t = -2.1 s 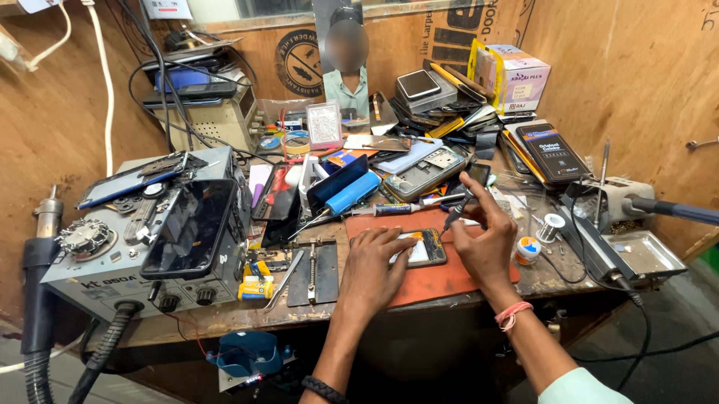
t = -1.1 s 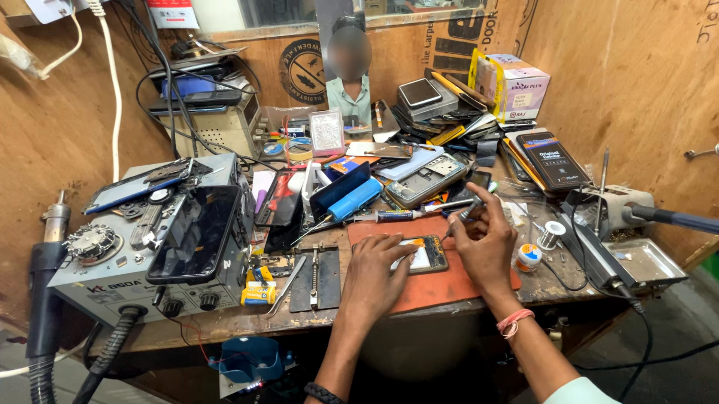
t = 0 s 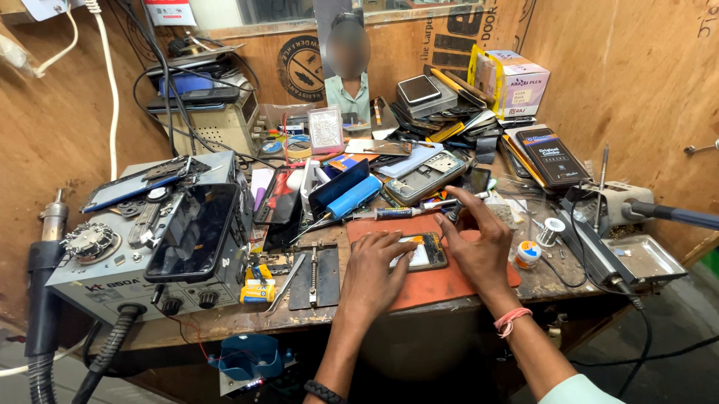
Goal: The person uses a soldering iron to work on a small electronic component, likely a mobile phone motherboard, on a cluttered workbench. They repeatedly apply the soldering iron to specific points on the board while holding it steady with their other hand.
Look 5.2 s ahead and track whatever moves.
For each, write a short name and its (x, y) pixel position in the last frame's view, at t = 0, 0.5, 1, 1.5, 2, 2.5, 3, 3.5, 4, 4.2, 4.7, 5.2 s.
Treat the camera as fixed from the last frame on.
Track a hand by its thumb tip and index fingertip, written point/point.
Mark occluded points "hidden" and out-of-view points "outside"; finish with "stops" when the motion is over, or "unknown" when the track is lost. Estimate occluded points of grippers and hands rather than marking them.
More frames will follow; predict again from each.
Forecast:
precision screwdriver: (454, 213) (452, 214) (457, 212) (456, 214) (456, 215) (463, 212) (437, 220) (444, 217) (443, 220) (448, 217) (464, 212) (465, 222)
left hand: (410, 254)/(411, 245) (410, 254)/(413, 245) (410, 253)/(413, 245) (409, 253)/(412, 245) (408, 254)/(411, 244) (407, 254)/(411, 244) (407, 254)/(403, 243) (375, 236)/(374, 227) (359, 241)/(360, 224) (352, 245)/(357, 220) (357, 249)/(361, 224) (425, 275)/(412, 251)
right hand: (438, 218)/(450, 187) (439, 218)/(448, 187) (448, 215)/(461, 176) (458, 218)/(462, 178) (467, 221)/(466, 176) (455, 208)/(472, 178) (434, 219)/(438, 193) (442, 214)/(451, 189) (438, 219)/(445, 191) (442, 215)/(453, 188) (455, 207)/(466, 184) (454, 216)/(463, 194)

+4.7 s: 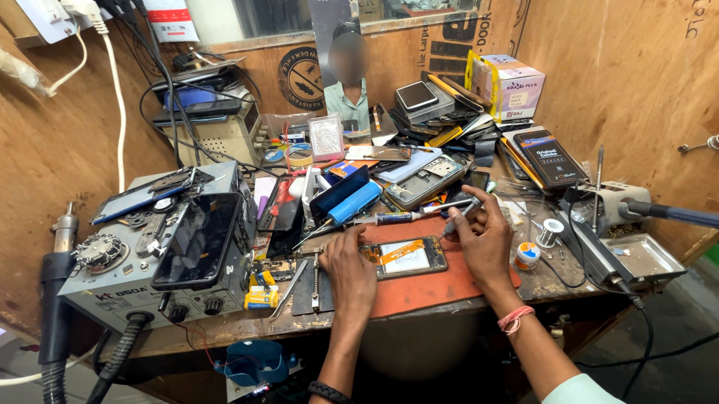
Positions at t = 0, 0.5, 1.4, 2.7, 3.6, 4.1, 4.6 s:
precision screwdriver: (462, 215) (463, 225) (457, 229) (459, 234) stops
left hand: (358, 253)/(362, 228) (425, 278)/(412, 254) stops
right hand: (453, 210)/(464, 188) (452, 219)/(461, 197) (433, 224)/(448, 208) (442, 242)/(452, 204) (445, 246)/(457, 207) (447, 246)/(459, 205) (461, 252)/(463, 203)

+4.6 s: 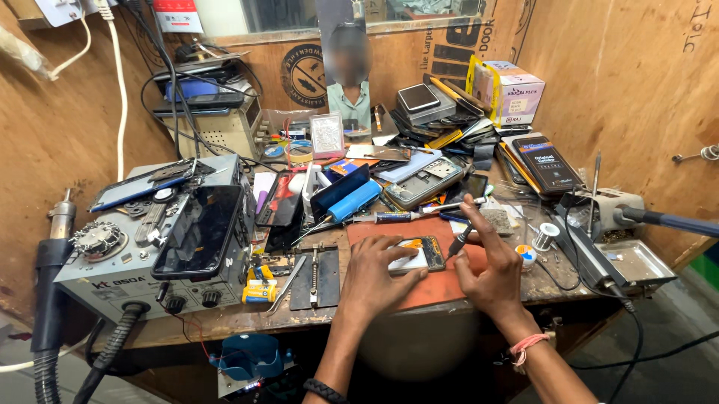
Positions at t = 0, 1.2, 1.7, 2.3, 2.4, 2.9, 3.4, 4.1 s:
right hand: (462, 253)/(466, 204) (446, 253)/(465, 204) (454, 248)/(470, 200) (446, 251)/(470, 201) (451, 247)/(472, 198) (460, 254)/(469, 202) (460, 250)/(470, 198) (466, 255)/(469, 201)

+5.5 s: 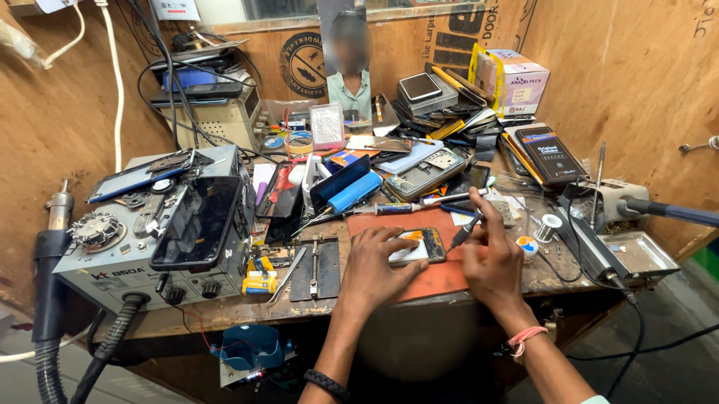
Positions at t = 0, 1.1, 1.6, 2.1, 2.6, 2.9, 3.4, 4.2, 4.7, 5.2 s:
precision screwdriver: (466, 229) (472, 223) (473, 222) (473, 222) (472, 222) (473, 221) (457, 231) (472, 222) (475, 219) (467, 205)
left hand: (423, 266)/(412, 246) (422, 264)/(410, 245) (422, 265)/(411, 246) (422, 264)/(411, 246) (422, 264)/(410, 245) (423, 264)/(411, 244) (422, 261)/(420, 250) (370, 219)/(373, 214) (429, 265)/(418, 238) (428, 268)/(418, 244)
right hand: (476, 241)/(477, 190) (459, 231)/(475, 194) (461, 229)/(476, 195) (463, 228)/(478, 193) (460, 228)/(477, 192) (463, 227)/(481, 192) (457, 233)/(464, 207) (465, 224)/(478, 201) (469, 220)/(485, 196) (462, 201)/(480, 176)

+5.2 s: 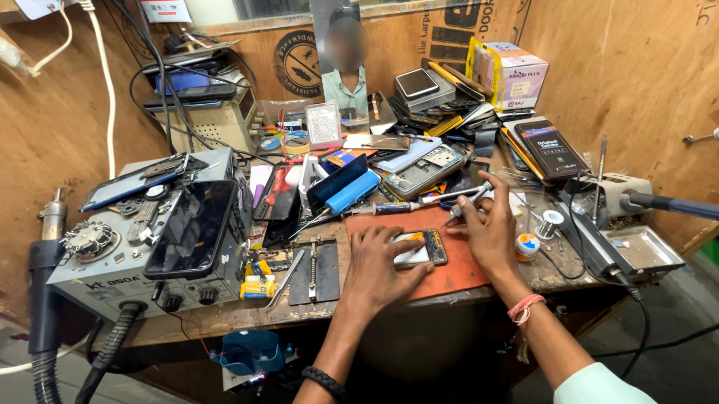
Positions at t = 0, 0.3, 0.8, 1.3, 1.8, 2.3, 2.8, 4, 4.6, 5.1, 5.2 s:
precision screwdriver: (467, 203) (469, 213) (461, 215) (451, 218) (458, 218) (460, 216) (458, 218) (459, 221) (453, 219) (452, 212) (452, 213)
right hand: (462, 200)/(480, 174) (458, 210)/(473, 184) (441, 217)/(459, 188) (436, 225)/(442, 193) (440, 221)/(457, 189) (439, 223)/(456, 189) (437, 224)/(455, 189) (434, 225)/(452, 198) (433, 226)/(446, 195) (435, 219)/(448, 193) (436, 219)/(449, 191)

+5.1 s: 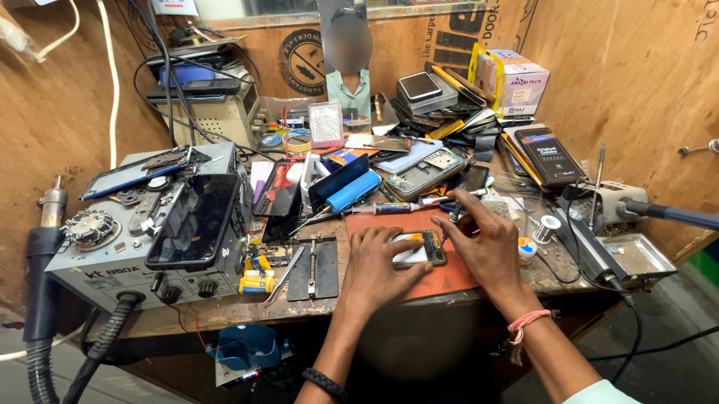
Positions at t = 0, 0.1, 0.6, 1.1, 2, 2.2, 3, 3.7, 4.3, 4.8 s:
right hand: (437, 221)/(451, 195) (437, 221)/(451, 194) (446, 227)/(448, 195) (435, 220)/(434, 192) (447, 225)/(459, 188) (462, 229)/(460, 186) (450, 224)/(462, 189) (453, 225)/(465, 188) stops

